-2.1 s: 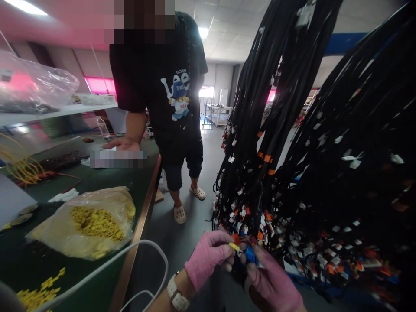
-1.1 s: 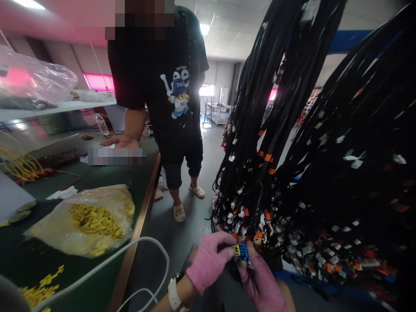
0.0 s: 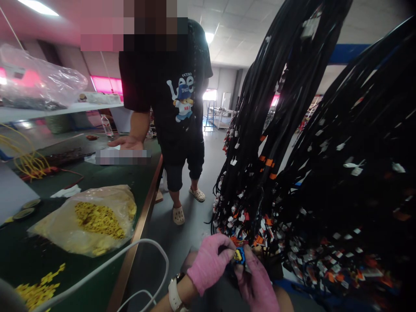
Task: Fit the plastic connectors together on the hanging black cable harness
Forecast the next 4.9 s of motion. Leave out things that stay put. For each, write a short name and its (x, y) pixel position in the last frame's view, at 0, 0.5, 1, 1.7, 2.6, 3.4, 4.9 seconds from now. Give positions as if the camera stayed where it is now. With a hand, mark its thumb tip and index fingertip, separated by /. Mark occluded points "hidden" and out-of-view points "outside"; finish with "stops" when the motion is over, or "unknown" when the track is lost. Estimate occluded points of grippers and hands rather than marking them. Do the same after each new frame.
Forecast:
left hand: (230, 254)/(236, 256) (234, 260)/(236, 255) (239, 259)/(240, 258) (238, 260)/(242, 253) (238, 252)/(237, 255) (241, 260)/(246, 249) (263, 240)/(262, 235)

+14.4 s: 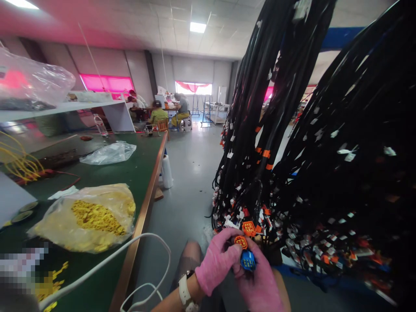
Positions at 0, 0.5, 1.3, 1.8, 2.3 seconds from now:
blue plastic connector: (248, 259) (242, 264) (242, 264) (241, 266) (239, 267)
pair of orange connectors: (245, 235) (240, 237) (241, 240) stops
left hand: (243, 247)/(244, 238) (239, 249)/(237, 242) (234, 249)/(241, 243) (237, 250)/(241, 242) (238, 251)/(239, 246)
right hand: (233, 255)/(238, 238) (226, 264)/(232, 242) (228, 258)/(233, 242) (230, 262)/(234, 244) (228, 263)/(234, 245)

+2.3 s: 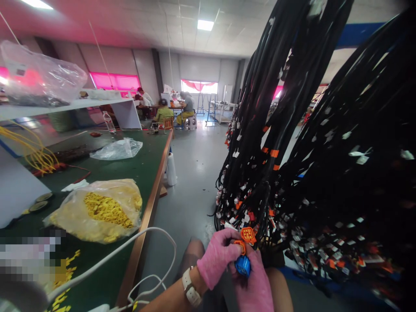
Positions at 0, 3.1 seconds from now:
right hand: (233, 261)/(238, 243) (264, 231)/(260, 219)

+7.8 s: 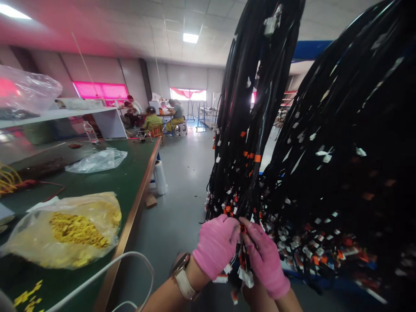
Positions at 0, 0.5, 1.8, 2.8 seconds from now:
right hand: (248, 239)/(240, 220) (244, 238)/(237, 218) (240, 235)/(235, 218) (241, 236)/(234, 221)

